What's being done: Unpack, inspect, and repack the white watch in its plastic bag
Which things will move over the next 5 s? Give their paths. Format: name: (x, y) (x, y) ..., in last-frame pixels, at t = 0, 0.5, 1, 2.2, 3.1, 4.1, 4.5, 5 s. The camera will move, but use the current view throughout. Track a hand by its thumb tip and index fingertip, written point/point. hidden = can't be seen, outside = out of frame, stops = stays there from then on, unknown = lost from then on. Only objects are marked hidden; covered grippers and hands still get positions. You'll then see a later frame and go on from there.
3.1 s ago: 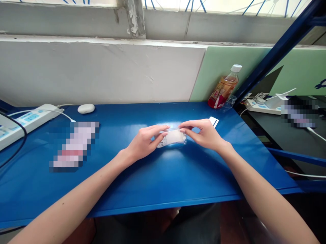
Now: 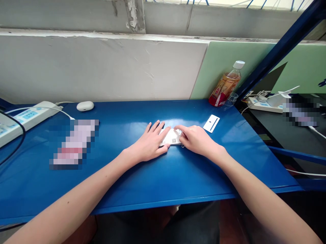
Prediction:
white wristwatch: hidden hidden hidden (182, 133) (188, 132) (186, 128) (195, 123) (194, 120)
right hand: (182, 136)/(175, 131) (189, 133)/(183, 131) (181, 136)/(178, 130) (187, 136)/(186, 132) (189, 138)/(187, 133) (187, 130)/(185, 130) (197, 123)/(196, 124) (195, 120)/(193, 121)

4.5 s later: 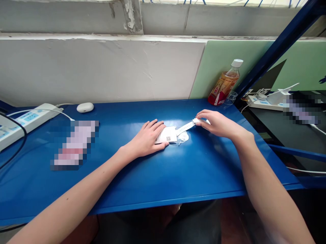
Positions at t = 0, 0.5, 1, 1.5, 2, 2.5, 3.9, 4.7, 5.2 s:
white wristwatch: (194, 123) (193, 119) (172, 130) (185, 127) (181, 129) (174, 125) (177, 126) stops
clear plastic bag with white label: (170, 136) (172, 137) (161, 136) stops
left hand: (168, 143)/(166, 127) (171, 144)/(167, 122) (171, 135)/(173, 128) (173, 136)/(175, 141) (186, 141)/(193, 150) (180, 133)/(188, 143) (184, 138)/(192, 149) (180, 139)/(190, 149) (182, 138)/(188, 145)
right hand: (196, 122)/(195, 123) (194, 120)/(192, 120) (175, 133)/(170, 129) (179, 132)/(177, 127) (182, 107)/(167, 115) (177, 106)/(160, 112) (182, 106)/(161, 117) (179, 112)/(160, 119) (180, 109)/(162, 118)

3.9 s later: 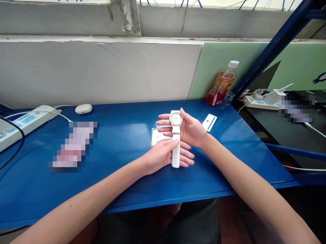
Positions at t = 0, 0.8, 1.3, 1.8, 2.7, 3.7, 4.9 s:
white wristwatch: (176, 127) (175, 127) (176, 126) (181, 132) (177, 129) stops
right hand: (180, 107)/(160, 118) (178, 112)/(159, 120) (179, 110)/(161, 119) (181, 107)/(177, 119) (170, 118)/(159, 120) (182, 104)/(162, 115) (180, 107)/(160, 116)

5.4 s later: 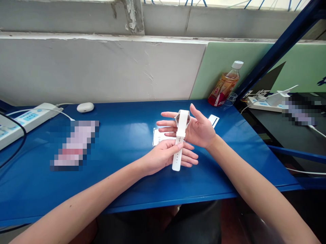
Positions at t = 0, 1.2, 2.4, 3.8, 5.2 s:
white wristwatch: (182, 127) (175, 128) (179, 131) (170, 127) (188, 128)
clear plastic bag with white label: (162, 137) (162, 137) (162, 137) (162, 137) (173, 137)
left hand: (187, 144)/(196, 150) (182, 137)/(185, 130) (189, 140)/(190, 147) (162, 129)/(166, 121) (172, 143)/(172, 128)
right hand: (189, 103)/(164, 115) (176, 117)/(170, 124) (187, 103)/(165, 113) (183, 126)/(178, 121) (192, 124)/(190, 126)

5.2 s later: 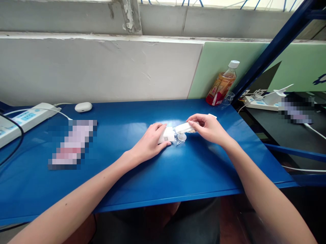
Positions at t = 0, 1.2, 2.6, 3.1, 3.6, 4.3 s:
white wristwatch: (185, 127) (180, 133) hidden hidden hidden hidden
right hand: (189, 123)/(187, 125) (183, 136)/(178, 131) (177, 145)/(173, 139) (186, 130)/(184, 133) (179, 143)/(169, 133) (174, 150)/(171, 137)

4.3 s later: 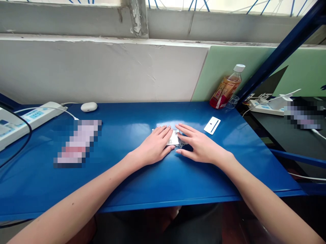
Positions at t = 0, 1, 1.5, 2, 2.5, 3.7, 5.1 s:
white wristwatch: hidden hidden hidden hidden (183, 136) (174, 139) (172, 140)
clear plastic bag with white label: (174, 138) (173, 138) (173, 138) (175, 130) (181, 139) (174, 140) (172, 140)
left hand: (175, 147)/(175, 131) (174, 146)/(175, 130) (175, 147)/(171, 130) (167, 135)/(168, 123) (163, 128)/(168, 118) (175, 154)/(173, 128) (170, 152)/(169, 127)
right hand: (178, 152)/(174, 139) (188, 133)/(177, 129) (186, 134)/(176, 131) (188, 132)/(181, 130) (190, 125)/(188, 129) (179, 154)/(176, 126) (181, 154)/(177, 126)

